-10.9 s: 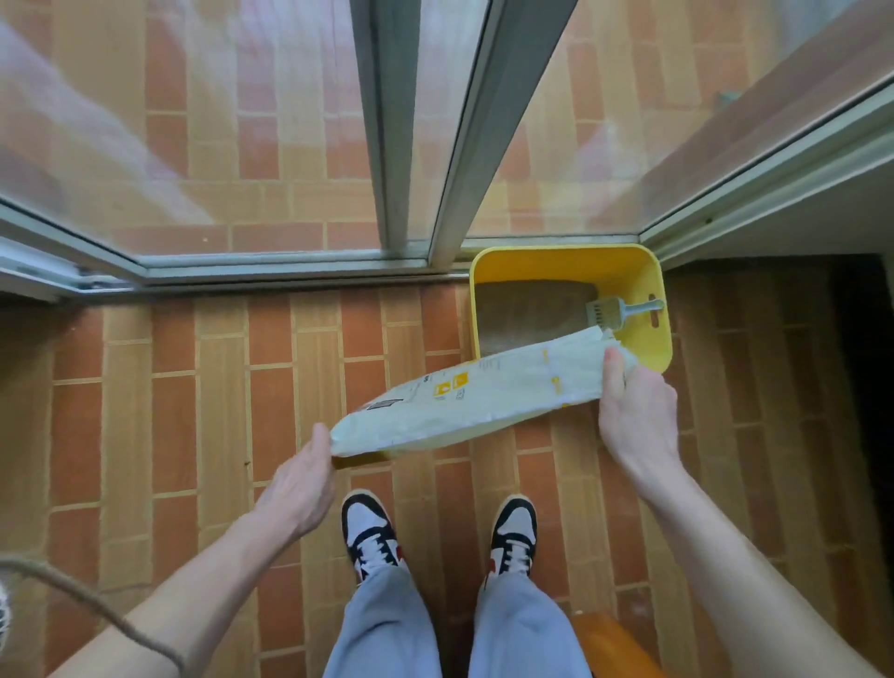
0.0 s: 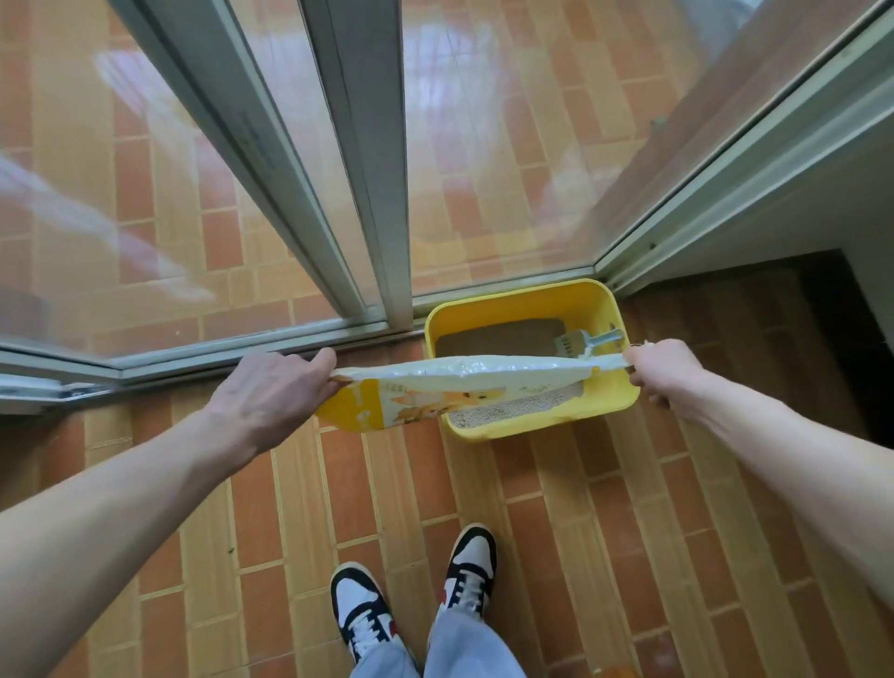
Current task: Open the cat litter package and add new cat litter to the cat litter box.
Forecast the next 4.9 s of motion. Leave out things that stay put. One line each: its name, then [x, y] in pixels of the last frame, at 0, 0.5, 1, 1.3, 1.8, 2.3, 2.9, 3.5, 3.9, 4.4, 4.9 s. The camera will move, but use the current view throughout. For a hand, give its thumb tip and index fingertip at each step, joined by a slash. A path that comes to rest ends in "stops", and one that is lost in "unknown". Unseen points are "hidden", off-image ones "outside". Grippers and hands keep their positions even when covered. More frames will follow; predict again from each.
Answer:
white and yellow cat litter bag: [454, 386] [421, 399] [439, 400] [441, 420] [461, 431] [454, 421] [392, 418] [344, 419] [275, 427] [240, 414] [243, 371]
right hand: [634, 359]/[628, 373] [594, 362]/[587, 372] [582, 350]/[570, 370] [537, 374]/[521, 397] [488, 413]/[468, 450] [409, 440]/[398, 491] [324, 434]/[343, 468] [350, 392]/[346, 391] [213, 428]/[219, 428] [163, 400]/[187, 404] [210, 327]/[202, 330]

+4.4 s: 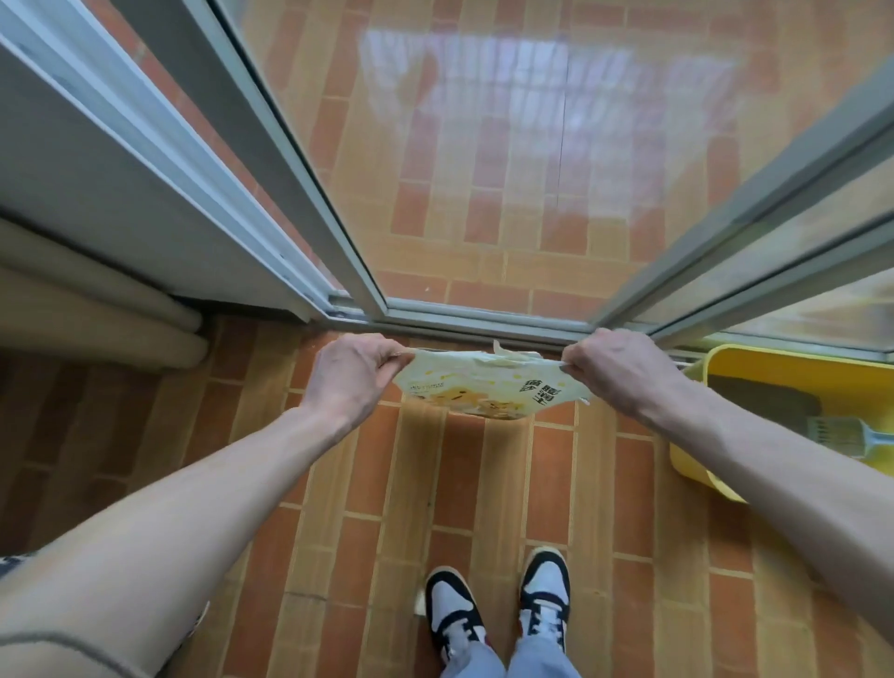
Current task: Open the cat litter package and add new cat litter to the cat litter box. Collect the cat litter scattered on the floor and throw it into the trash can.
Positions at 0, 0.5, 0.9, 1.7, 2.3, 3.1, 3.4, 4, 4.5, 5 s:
white and yellow cat litter bag: [486, 383] [483, 344] [436, 318] stops
left hand: [408, 355]/[407, 341] [407, 295]/[411, 287] [449, 310]/[429, 288] unknown
right hand: [570, 362]/[588, 373] [585, 304]/[566, 304] [563, 324]/[567, 278] unknown

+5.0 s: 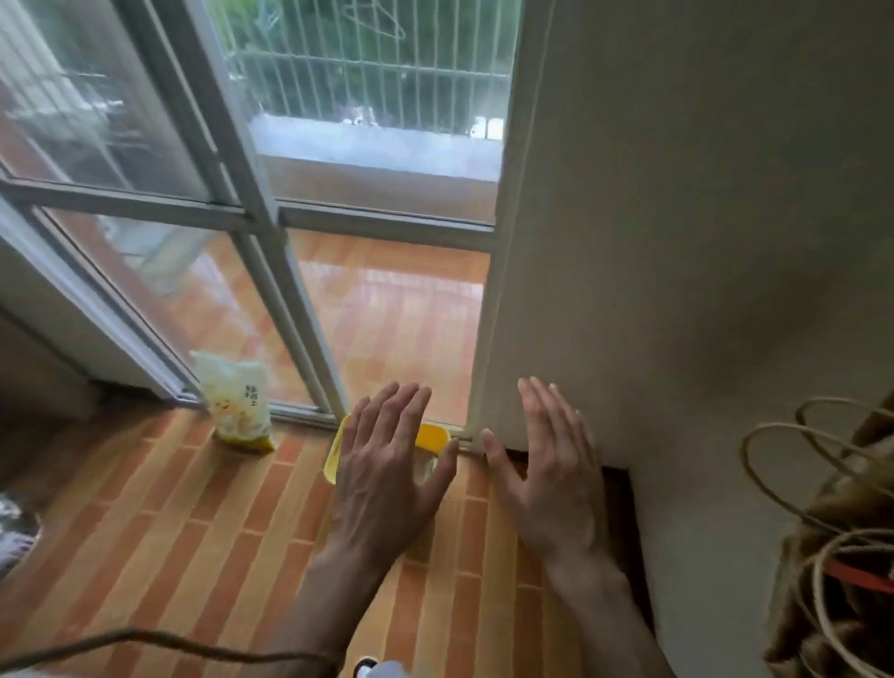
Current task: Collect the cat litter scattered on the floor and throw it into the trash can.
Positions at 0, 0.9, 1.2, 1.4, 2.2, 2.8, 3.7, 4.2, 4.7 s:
left hand: [451, 439]/[425, 390] [253, 532]/[219, 524] [270, 559]/[237, 554] [287, 572]/[262, 567] [352, 587]/[336, 583] [349, 594]/[335, 591] [314, 600]/[318, 584] [305, 610]/[311, 593] [302, 609]/[309, 589]
right hand: [488, 433]/[526, 383] [327, 460]/[326, 412] [333, 486]/[331, 442] [338, 511]/[334, 473] [380, 558]/[373, 532] [372, 570]/[365, 549] [328, 551]/[335, 536] [303, 563]/[306, 553] [325, 552]/[323, 552]

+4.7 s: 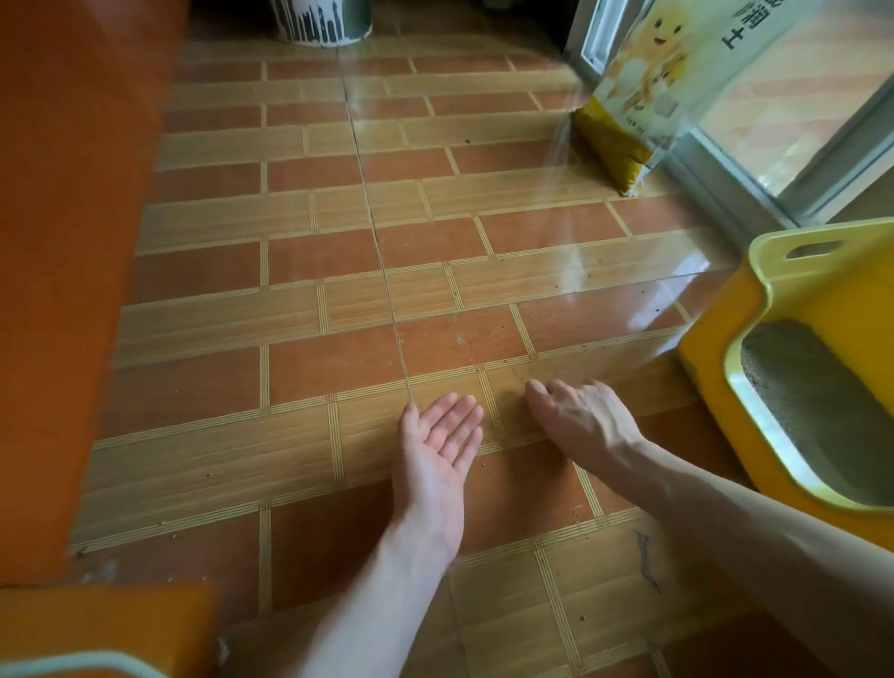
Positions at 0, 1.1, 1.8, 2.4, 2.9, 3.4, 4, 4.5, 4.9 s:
left hand: [413, 405]/[460, 398] [476, 395]/[519, 396] [453, 392]/[494, 391] [460, 406]/[500, 405] [449, 408]/[490, 407] [449, 411]/[490, 409] [440, 411]/[487, 407] [436, 409]/[491, 409] [445, 416]/[500, 416]
right hand: [545, 394]/[539, 389] [583, 430]/[575, 384] [535, 419]/[523, 373] [604, 453]/[609, 406] [544, 422]/[541, 379] [583, 449]/[597, 437] [537, 415]/[570, 418] [594, 424]/[583, 420] [575, 441]/[588, 472]

